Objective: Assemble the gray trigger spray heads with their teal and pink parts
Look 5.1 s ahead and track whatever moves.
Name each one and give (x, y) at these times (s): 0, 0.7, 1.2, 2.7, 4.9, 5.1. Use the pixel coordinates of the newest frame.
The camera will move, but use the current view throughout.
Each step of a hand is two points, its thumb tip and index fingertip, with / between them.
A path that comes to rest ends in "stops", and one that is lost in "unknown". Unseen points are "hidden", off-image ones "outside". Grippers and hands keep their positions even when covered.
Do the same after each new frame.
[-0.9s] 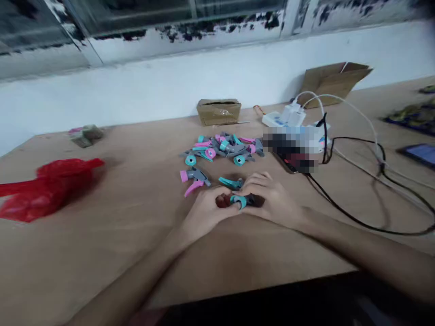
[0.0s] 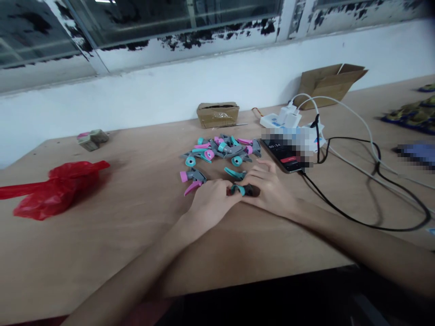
gray and teal spray head: (241, 184) (239, 188) (242, 189) (236, 189) (209, 177) (209, 177)
left hand: (240, 194)/(235, 201) (240, 199)/(237, 203) (232, 195)/(230, 196) (233, 193)/(233, 193) (200, 156)/(185, 155) (194, 158)/(183, 154)
right hand: (239, 195)/(242, 190) (237, 203)/(240, 196) (239, 197)/(239, 195) (235, 204)/(234, 189) (235, 194)/(235, 186) (235, 192)/(236, 186)

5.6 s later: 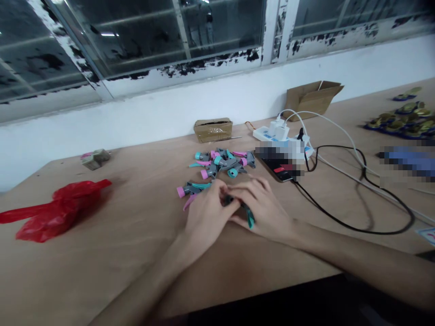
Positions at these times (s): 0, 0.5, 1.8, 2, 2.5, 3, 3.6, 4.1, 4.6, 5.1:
gray and teal spray head: (239, 208) (240, 197) (239, 213) (240, 208) (240, 211) (239, 213) (242, 214) (242, 213) (243, 210) (244, 201)
left hand: (234, 198)/(228, 194) (233, 200)/(235, 192) (236, 213)/(235, 210) (234, 212)/(234, 206) (232, 213)/(233, 205) (232, 214)/(233, 210) (233, 214)/(235, 210) (231, 213)/(230, 205) (229, 213)/(230, 219) (226, 199)/(230, 206)
right hand: (233, 216)/(228, 195) (238, 202)/(234, 190) (238, 215)/(228, 206) (238, 211)/(227, 202) (238, 211)/(229, 204) (238, 215)/(229, 207) (240, 212)/(232, 209) (240, 210)/(232, 207) (241, 208)/(231, 201) (235, 207)/(232, 194)

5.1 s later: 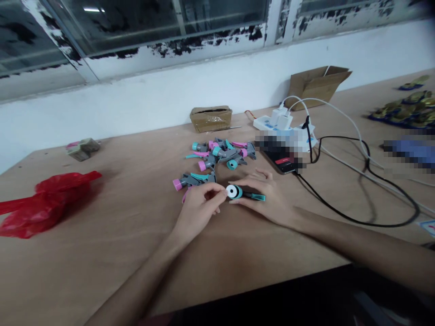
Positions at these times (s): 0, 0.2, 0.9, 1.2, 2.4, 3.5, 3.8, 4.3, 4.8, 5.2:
gray and teal spray head: (244, 194) (244, 195) (246, 198) (245, 196) (241, 201) (189, 180) stops
gray and pink spray head: (209, 162) (209, 162) (209, 162) (209, 162) (209, 162) (198, 159) (195, 158) (254, 207) stops
left hand: (225, 192)/(229, 199) (228, 195)/(225, 205) (227, 203)/(229, 200) (229, 200)/(230, 199) (233, 195)/(230, 192) unknown
right hand: (235, 201)/(232, 187) (235, 204)/(230, 190) (236, 204)/(229, 192) (236, 202)/(230, 190) (235, 202)/(232, 192) (232, 199)/(234, 180) (233, 201)/(235, 178) (253, 214)/(251, 198) (247, 209)/(240, 199) (242, 214)/(236, 204)

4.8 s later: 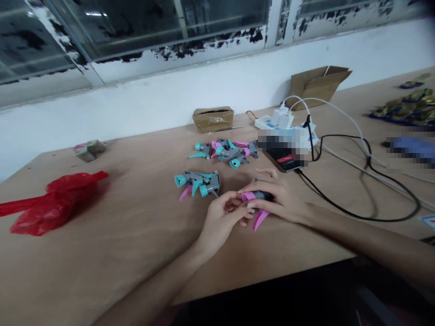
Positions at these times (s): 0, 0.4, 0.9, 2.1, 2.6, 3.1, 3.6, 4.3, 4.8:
gray and pink spray head: (257, 203) (255, 205) (253, 207) (253, 211) (253, 208) (258, 200) (260, 208) stops
left hand: (252, 204)/(250, 201) (248, 206)/(246, 204) (247, 204)/(246, 206) (244, 207)/(242, 216) (241, 205)/(241, 216) (242, 198)/(243, 207) (244, 206)/(240, 208) (244, 210)/(244, 211) (246, 209)/(246, 209)
right hand: (250, 205)/(243, 195) (246, 210)/(240, 200) (245, 217)/(238, 200) (242, 220)/(237, 202) (242, 215)/(239, 201) (248, 209)/(241, 188) (249, 219)/(240, 195) (248, 220)/(241, 201) (248, 217)/(241, 197)

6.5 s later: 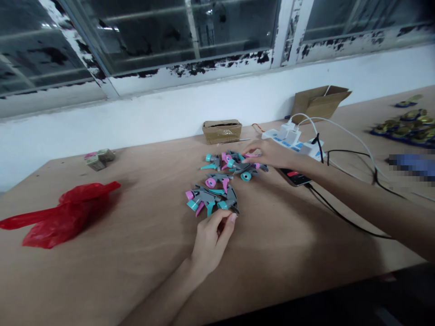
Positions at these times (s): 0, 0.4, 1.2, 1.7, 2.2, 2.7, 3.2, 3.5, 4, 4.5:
gray and teal spray head: (239, 167) (239, 165) (276, 206) (268, 210) (261, 212) (263, 217) (263, 214) (263, 211) (262, 208) (263, 212)
left hand: (233, 218)/(235, 224) (232, 218)/(235, 223) (257, 226)/(259, 222) (261, 223)/(259, 221) (256, 227)/(252, 219) (257, 233)/(254, 224) (252, 231)/(253, 222) (251, 225)/(253, 229) (249, 218)/(252, 225) (257, 222)/(252, 230)
right hand: (243, 162)/(240, 157) (225, 168)/(236, 166) (280, 221)/(276, 208) (268, 234)/(255, 216) (261, 238)/(249, 220) (263, 244)/(253, 225) (259, 231)/(254, 220) (258, 227)/(254, 218) (262, 226)/(255, 208) (264, 234)/(254, 215)

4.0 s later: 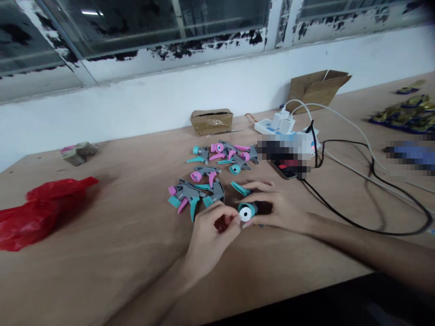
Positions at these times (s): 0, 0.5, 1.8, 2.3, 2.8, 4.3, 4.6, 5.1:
gray and teal spray head: (248, 205) (247, 209) (249, 208) (250, 209) (249, 211) (186, 205) stops
gray and teal spray head: (202, 153) (202, 153) (202, 153) (202, 153) (202, 153) (202, 153) (198, 157) (246, 173)
left hand: (232, 217)/(235, 224) (241, 221)/(235, 229) (244, 220)/(244, 224) (242, 225)/(243, 222) (242, 224)/(243, 222) (155, 178)/(172, 176) (160, 178)/(174, 175) (211, 210)/(218, 207)
right hand: (246, 224)/(240, 205) (248, 233)/(238, 213) (245, 227)/(237, 210) (246, 230)/(237, 213) (247, 240)/(237, 217) (198, 160)/(196, 159) (187, 163)/(186, 155) (248, 152)/(239, 165)

